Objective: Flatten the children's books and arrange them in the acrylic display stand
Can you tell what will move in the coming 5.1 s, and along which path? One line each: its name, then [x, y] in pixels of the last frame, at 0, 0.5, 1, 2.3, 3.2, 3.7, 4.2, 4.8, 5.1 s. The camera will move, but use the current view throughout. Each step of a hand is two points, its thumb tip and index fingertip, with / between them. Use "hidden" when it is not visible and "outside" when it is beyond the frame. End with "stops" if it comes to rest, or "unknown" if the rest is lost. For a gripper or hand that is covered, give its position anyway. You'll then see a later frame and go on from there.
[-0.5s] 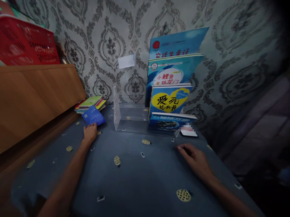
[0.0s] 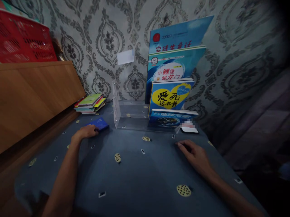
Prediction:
dark blue notice booklet: [97, 125] [100, 132] [101, 133] [108, 142] [113, 144] [119, 145] [135, 150] [160, 155] [160, 154]
left hand: [98, 133]/[99, 132] [98, 124]/[96, 122] [100, 126]/[96, 124] [106, 136]/[100, 131] [111, 141]/[104, 133] [114, 144]/[109, 135] [127, 150]/[122, 139] [147, 159]/[141, 148] [154, 163]/[149, 153]
right hand: [177, 142]/[176, 146] [177, 143]/[175, 146] [178, 144]/[176, 146] [178, 145]/[176, 147] [178, 145]/[176, 147] [178, 145]/[176, 147] [178, 145]/[175, 148] [175, 147]/[172, 148] [168, 152]/[164, 150]

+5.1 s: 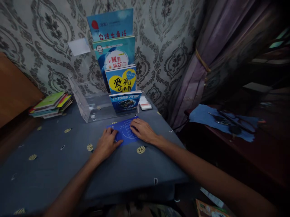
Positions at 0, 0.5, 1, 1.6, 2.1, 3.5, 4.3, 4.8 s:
dark blue notice booklet: [126, 131] [126, 132] [132, 137] [129, 144] [129, 144] [131, 145] stops
left hand: [121, 139]/[118, 133] [125, 143]/[122, 132] [121, 139]/[123, 132] [126, 133]/[129, 127] [123, 131]/[124, 128] [121, 134]/[124, 129] [122, 133]/[124, 127] [121, 135]/[126, 130]
right hand: [130, 127]/[129, 127] [130, 127]/[129, 120] [139, 137]/[139, 128] [140, 166]/[140, 154] [141, 160]/[141, 155] [126, 134]/[124, 127] [133, 131]/[130, 125] [131, 134]/[127, 128]

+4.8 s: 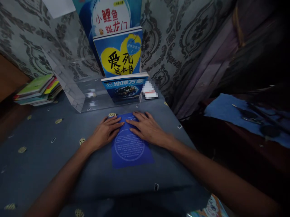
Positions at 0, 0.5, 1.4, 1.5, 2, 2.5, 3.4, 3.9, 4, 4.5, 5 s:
dark blue notice booklet: [130, 140] [130, 140] [129, 140] [129, 139] [127, 139] [127, 140] [129, 140] [130, 138] [130, 140] [125, 134] [121, 117]
left hand: [119, 130]/[125, 124] [121, 141]/[124, 125] [119, 137]/[121, 121] [117, 130]/[120, 119] [114, 128]/[119, 121] [114, 128]/[118, 121] [132, 171]/[137, 143] [122, 166]/[136, 149] [119, 161]/[135, 152] [107, 133]/[121, 129] [108, 121]/[108, 123]
right hand: [130, 128]/[126, 121] [133, 128]/[127, 120] [147, 161]/[134, 131] [143, 158]/[131, 132] [118, 162]/[110, 156] [136, 169]/[126, 164] [143, 167]/[135, 150] [144, 170]/[135, 149] [142, 164]/[134, 146] [132, 145]/[129, 130] [141, 124]/[136, 124]

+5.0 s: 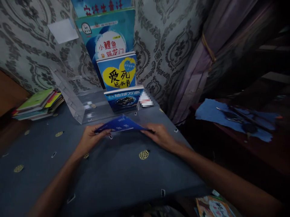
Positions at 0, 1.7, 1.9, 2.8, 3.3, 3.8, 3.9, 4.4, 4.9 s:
dark blue notice booklet: [122, 125] [119, 124] [116, 123] [123, 135] [120, 103] [121, 99] stops
left hand: [111, 130]/[111, 132] [115, 135]/[116, 139] [113, 133]/[111, 142] [114, 131]/[117, 124] [106, 104]/[110, 100] [109, 99]/[111, 98] [110, 99]/[111, 98] [111, 102]/[112, 101] [110, 103]/[109, 102]
right hand: [141, 131]/[136, 131] [137, 137]/[135, 139] [138, 133]/[138, 136] [144, 124]/[135, 120] [138, 100]/[130, 96] [135, 95]/[133, 97] [135, 94]/[134, 96] [136, 95]/[135, 97] [136, 96]/[137, 98]

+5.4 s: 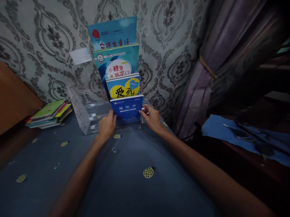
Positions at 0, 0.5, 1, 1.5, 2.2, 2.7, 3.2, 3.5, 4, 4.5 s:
right hand: [139, 110]/[139, 107] [139, 110]/[140, 110] [140, 109]/[140, 110] [141, 109]/[140, 109] [142, 109]/[140, 109] [142, 110]/[143, 112] [139, 113]/[143, 114] [139, 108]/[138, 110] [139, 108]/[138, 110] [141, 108]/[139, 107]

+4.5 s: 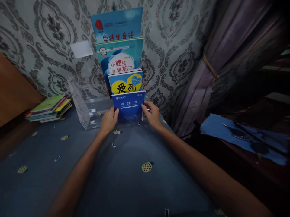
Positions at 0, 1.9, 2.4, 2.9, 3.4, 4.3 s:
thin light green book: [48, 104] [48, 104] [48, 104] [49, 103] [47, 105] [43, 111]
left hand: [117, 109]/[118, 112] [60, 106]/[52, 104] [52, 106]/[49, 107] [55, 109]/[53, 107] unknown
right hand: [142, 104]/[140, 104] [132, 118]/[139, 128] [130, 119]/[138, 129] stops

